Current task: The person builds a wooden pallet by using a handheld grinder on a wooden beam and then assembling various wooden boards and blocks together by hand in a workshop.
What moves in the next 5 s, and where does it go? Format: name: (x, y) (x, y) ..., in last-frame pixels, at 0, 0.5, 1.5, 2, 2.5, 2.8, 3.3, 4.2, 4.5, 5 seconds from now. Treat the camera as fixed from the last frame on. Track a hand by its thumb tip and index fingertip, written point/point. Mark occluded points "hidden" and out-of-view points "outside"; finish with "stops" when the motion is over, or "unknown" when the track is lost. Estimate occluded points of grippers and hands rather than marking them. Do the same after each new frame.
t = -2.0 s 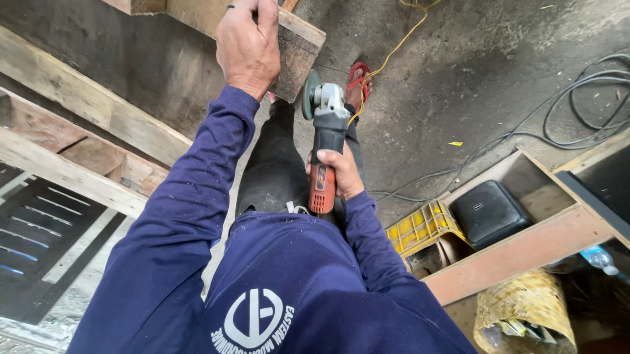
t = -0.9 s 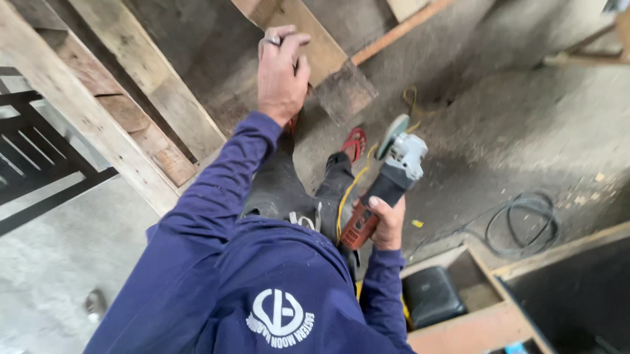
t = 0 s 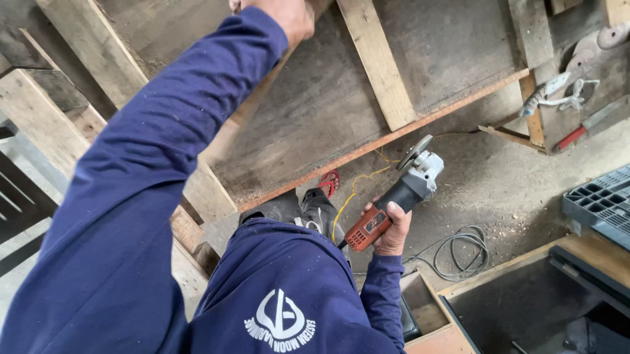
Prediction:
orange and gray angle grinder: (398, 195) (404, 196) (363, 184) (357, 183) (361, 179) (360, 178) (359, 174) (351, 184) (350, 183) (355, 179)
tan board with three brown blocks: (271, 69) (284, 56) (317, 25) (326, 32) (324, 26) (324, 24) (321, 26) (328, 23) stops
right hand: (393, 205)/(388, 196) (397, 206)/(388, 198) (359, 194)/(349, 183) (354, 189)/(349, 181) (358, 185)/(352, 174) (359, 182)/(352, 173) (357, 182)/(348, 176) (351, 189)/(342, 182) (348, 189)/(341, 181) (351, 186)/(346, 176)

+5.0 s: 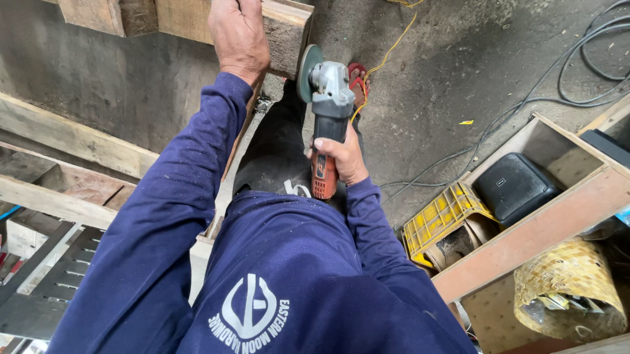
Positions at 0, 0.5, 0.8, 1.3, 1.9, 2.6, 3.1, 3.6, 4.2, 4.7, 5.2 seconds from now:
orange and gray angle grinder: (328, 123) (331, 109) (335, 104) (325, 127) (333, 114) (335, 96) (333, 103) (317, 127) (331, 110) (401, 149) outside
tan board with three brown blocks: (126, 17) (125, 23) (132, 31) (124, 19) (127, 21) (129, 28) (139, 31) (179, 23) (174, 25) (81, 102) (81, 102)
left hand: outside/(248, 4) outside/(250, 11) (247, 8)/(254, 19) (244, 7)/(253, 18) (245, 5)/(255, 15) (240, 6)/(249, 17) (237, 3)/(239, 22) outside/(235, 19) outside/(246, 21) (340, 230)/(337, 201) (484, 183)/(528, 167)
right hand: (320, 143)/(322, 121) (322, 128)/(327, 107) (326, 122)/(331, 102) (317, 147)/(319, 122) (325, 136)/(326, 110) (327, 120)/(327, 105) (320, 125)/(328, 101) (310, 146)/(311, 125) (323, 130)/(321, 116) (408, 158)/(382, 146) outside/(613, 55)

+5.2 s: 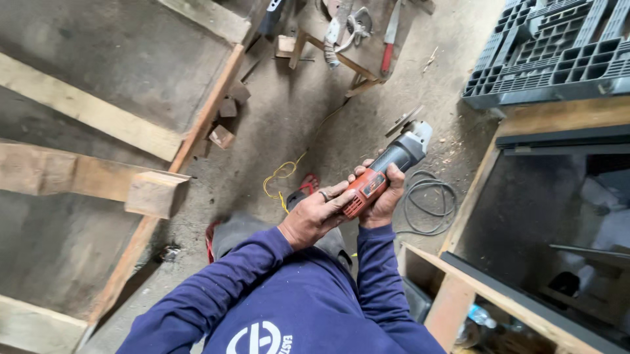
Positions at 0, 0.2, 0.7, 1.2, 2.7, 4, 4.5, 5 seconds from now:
orange and gray angle grinder: (389, 165) (422, 144) (418, 101) (424, 49) (419, 7) (412, 7) (411, 15) outside
left hand: (344, 219)/(353, 192) (372, 202)/(384, 173) (405, 144)/(377, 129) (436, 61)/(421, 68) (431, 19)/(421, 21) (424, 16)/(411, 19) (424, 23)/(399, 21) (435, 15)/(422, 23)
right hand: (392, 166)/(381, 152) (421, 148)/(405, 138) (419, 106)/(399, 109) (412, 62)/(428, 50) (405, 30)/(412, 26) (397, 34)/(410, 18) (400, 49)/(411, 35) (417, 26)/(410, 20)

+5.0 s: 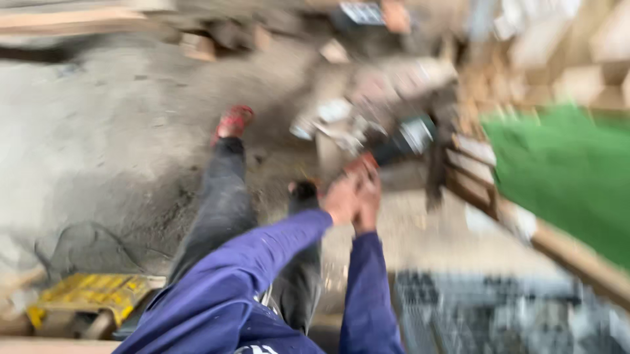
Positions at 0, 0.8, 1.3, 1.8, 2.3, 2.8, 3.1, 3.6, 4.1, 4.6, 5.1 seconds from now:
orange and gray angle grinder: (394, 146) (372, 154) stops
left hand: (369, 186)/(364, 176) outside outside outside outside outside outside outside unknown
right hand: (359, 172)/(368, 161) outside/(6, 95) outside/(1, 60) outside outside outside outside outside unknown

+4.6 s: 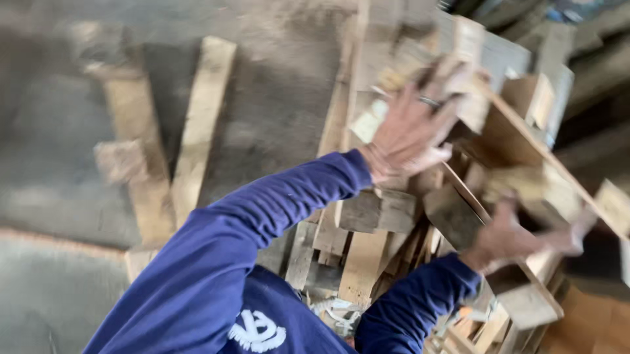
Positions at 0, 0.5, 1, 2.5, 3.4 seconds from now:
brown board with yellowish middle block and gray end blocks: (527, 177) (28, 143) outside outside outside
reddish board with gray middle block and whitish end blocks: (461, 214) (461, 214) (461, 214) hidden (382, 200)
left hand: (450, 145)/(459, 89) (157, 181)/(57, 155) outside outside (288, 150)/(314, 89)
right hand: (509, 192)/(585, 213) (228, 127)/(231, 88) outside outside (394, 233)/(405, 240)

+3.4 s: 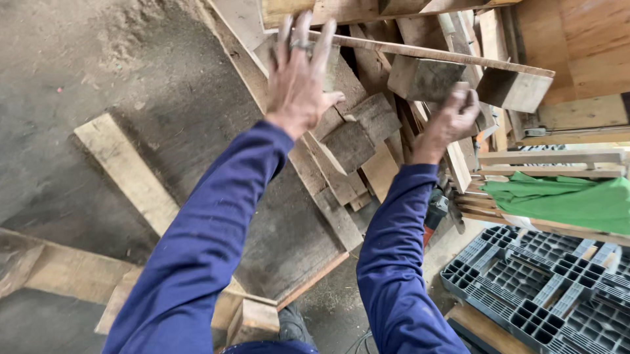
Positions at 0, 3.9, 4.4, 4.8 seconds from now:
reddish board with gray middle block and whitish end blocks: (428, 73) outside stops
dark brown board with gray middle block and yellow end block: (394, 8) outside outside outside
right hand: (461, 86)/(466, 87) outside outside outside

